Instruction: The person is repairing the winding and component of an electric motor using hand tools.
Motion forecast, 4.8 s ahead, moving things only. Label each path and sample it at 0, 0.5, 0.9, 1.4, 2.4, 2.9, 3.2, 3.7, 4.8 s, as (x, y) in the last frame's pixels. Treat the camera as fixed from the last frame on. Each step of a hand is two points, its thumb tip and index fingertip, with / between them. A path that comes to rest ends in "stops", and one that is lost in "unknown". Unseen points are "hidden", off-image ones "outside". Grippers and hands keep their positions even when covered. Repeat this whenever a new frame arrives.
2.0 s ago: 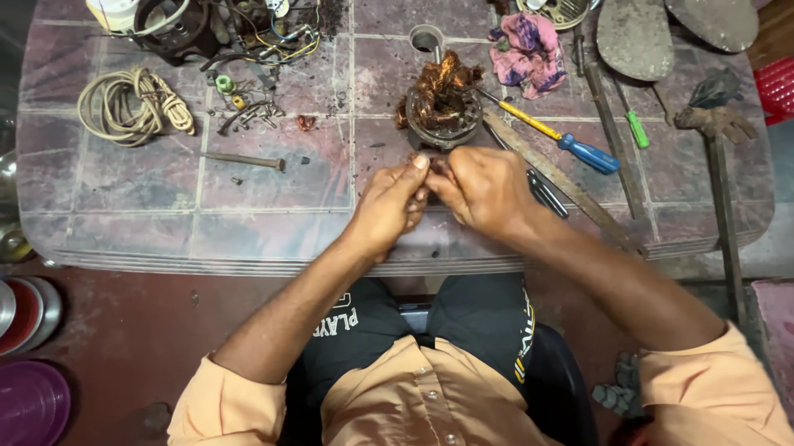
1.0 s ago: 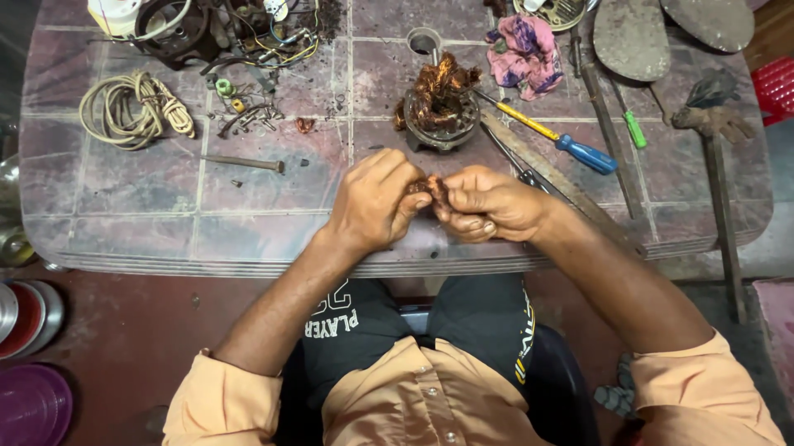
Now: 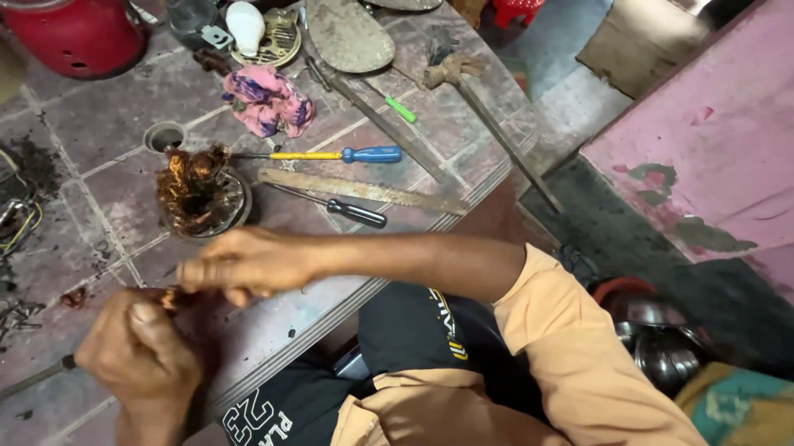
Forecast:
twisted bundle of copper wire: (172, 299) (186, 291) (179, 303) (180, 274) (324, 232) (318, 250) (332, 250) (259, 286) hidden
left hand: (141, 295)/(157, 312) (174, 292)/(182, 291) (164, 296)/(201, 304) (145, 289)/(190, 294) outside (62, 314)/(62, 290) (198, 316)/(173, 291) (250, 313)/(210, 287) (36, 389)/outside
right hand: (193, 303)/(199, 279) (175, 266)/(221, 286) (164, 283)/(213, 276) (171, 278)/(206, 265) (290, 254)/(278, 240) (285, 268)/(274, 250) (294, 267)/(281, 236) (281, 290)/(270, 279) (161, 116)/(144, 99)

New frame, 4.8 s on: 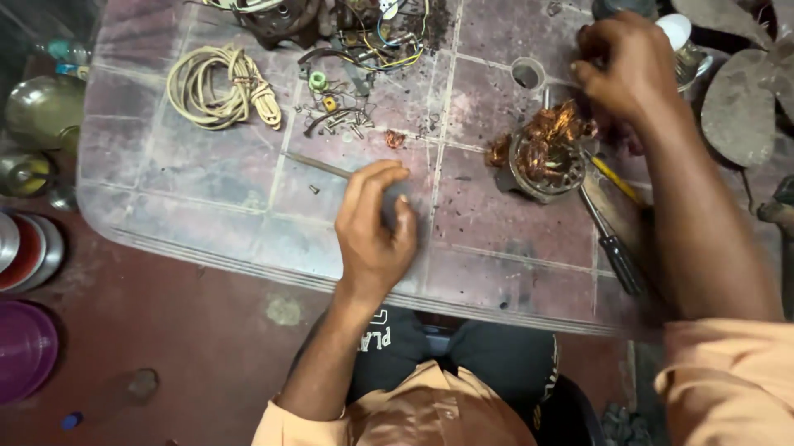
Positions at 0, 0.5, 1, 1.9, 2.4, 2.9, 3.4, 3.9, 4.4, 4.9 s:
small clump of copper wire scraps: (395, 139) (395, 139) hidden hidden (450, 211) (438, 208) (428, 205) stops
left hand: (397, 196)/(399, 170) (400, 142)/(419, 97) (417, 142)/(418, 133) (463, 173)/(478, 137) (445, 197)/(451, 180) (456, 176)/(450, 172) (429, 83)/(435, 83) (406, 156)/(405, 117) (437, 199)/(434, 154) (445, 145)/(461, 100)
right hand: (584, 75)/(592, 52) (598, 261)/(610, 242) (593, 269)/(599, 250) stops

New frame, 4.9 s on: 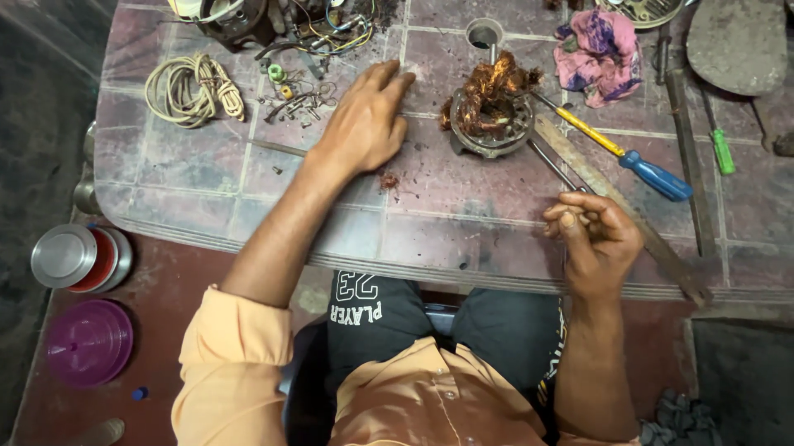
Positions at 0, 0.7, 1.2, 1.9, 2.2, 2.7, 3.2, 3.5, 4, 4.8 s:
left hand: (395, 115)/(403, 68) (388, 218)/(394, 184) (422, 274)/(424, 237) (371, 225)/(347, 170) (324, 190)/(308, 158) (280, 148)/(277, 142) (288, 89)/(289, 88) (285, 81)/(281, 78) (330, 116)/(335, 121) (357, 171)/(356, 144)
right hand: (565, 213)/(567, 198) (570, 244)/(565, 226) (474, 262)/(467, 244) (423, 216)/(422, 152) (451, 221)/(449, 171) (499, 223)/(501, 198) (497, 221)/(499, 198) stops

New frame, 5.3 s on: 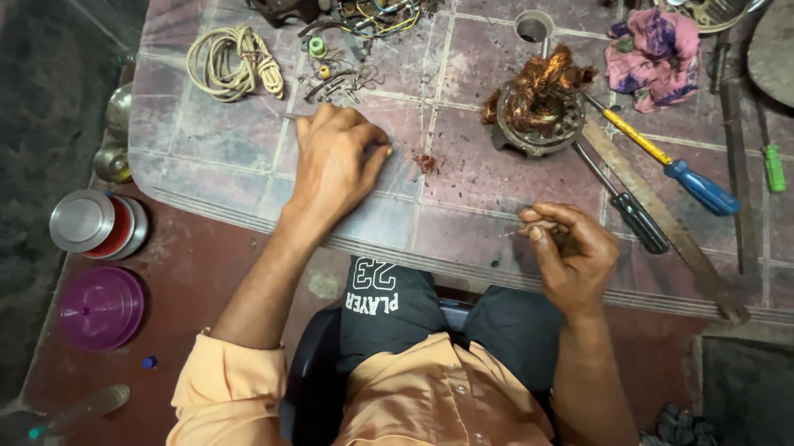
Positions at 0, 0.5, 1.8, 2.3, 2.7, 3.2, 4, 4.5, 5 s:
left hand: (386, 150)/(382, 141) (330, 51)/(317, 14) (475, 237)/(483, 157) (458, 248)/(458, 134) (410, 250)/(409, 122) (403, 245)/(384, 121) (363, 160)/(334, 106) (404, 245)/(433, 98) (415, 220)/(419, 122)
right hand: (535, 225)/(540, 205) (538, 228)/(541, 208) (538, 231)/(541, 213) (491, 219)/(524, 173) (431, 233)/(450, 179) (412, 194)/(427, 127) (409, 212)/(401, 138) (458, 238)/(479, 144) (444, 223)/(457, 149)

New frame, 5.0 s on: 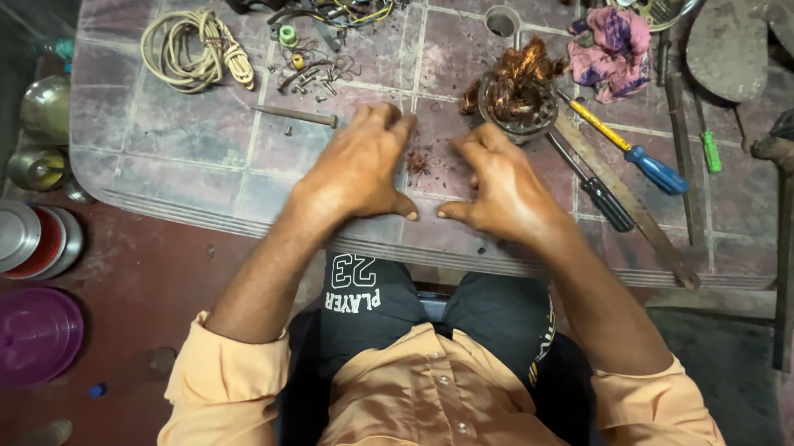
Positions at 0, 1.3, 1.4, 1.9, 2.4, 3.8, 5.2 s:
small clump of copper wire scraps: (417, 162) (414, 153) (414, 150) (415, 128) hidden hidden hidden
left hand: (412, 213)/(412, 116) (408, 151)/(413, 143) (410, 149)/(412, 140) (417, 138)/(420, 124) (395, 145)/(389, 93) (296, 104)/(333, 133) (340, 131)/(358, 154)
right hand: (441, 215)/(450, 143) (424, 157)/(424, 147) (423, 151)/(426, 143) (426, 126)/(433, 119) (429, 110)/(440, 105) (443, 154)/(425, 129) (440, 187)/(431, 160)

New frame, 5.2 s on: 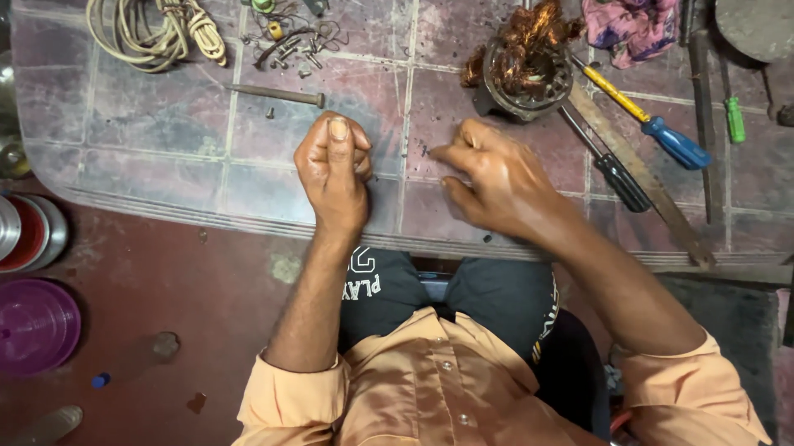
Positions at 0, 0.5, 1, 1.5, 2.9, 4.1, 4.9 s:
left hand: (338, 124)/(358, 148) (344, 124)/(361, 148) (341, 126)/(359, 151) (341, 125)/(359, 150) (270, 136)/(324, 149) (328, 94)/(361, 108) (362, 108)/(407, 88)
right hand: (448, 183)/(437, 153) (468, 172)/(454, 161) (446, 159)/(420, 147) (433, 154)/(403, 140) (453, 200)/(447, 173) (443, 187)/(441, 181) (405, 155)/(391, 141)

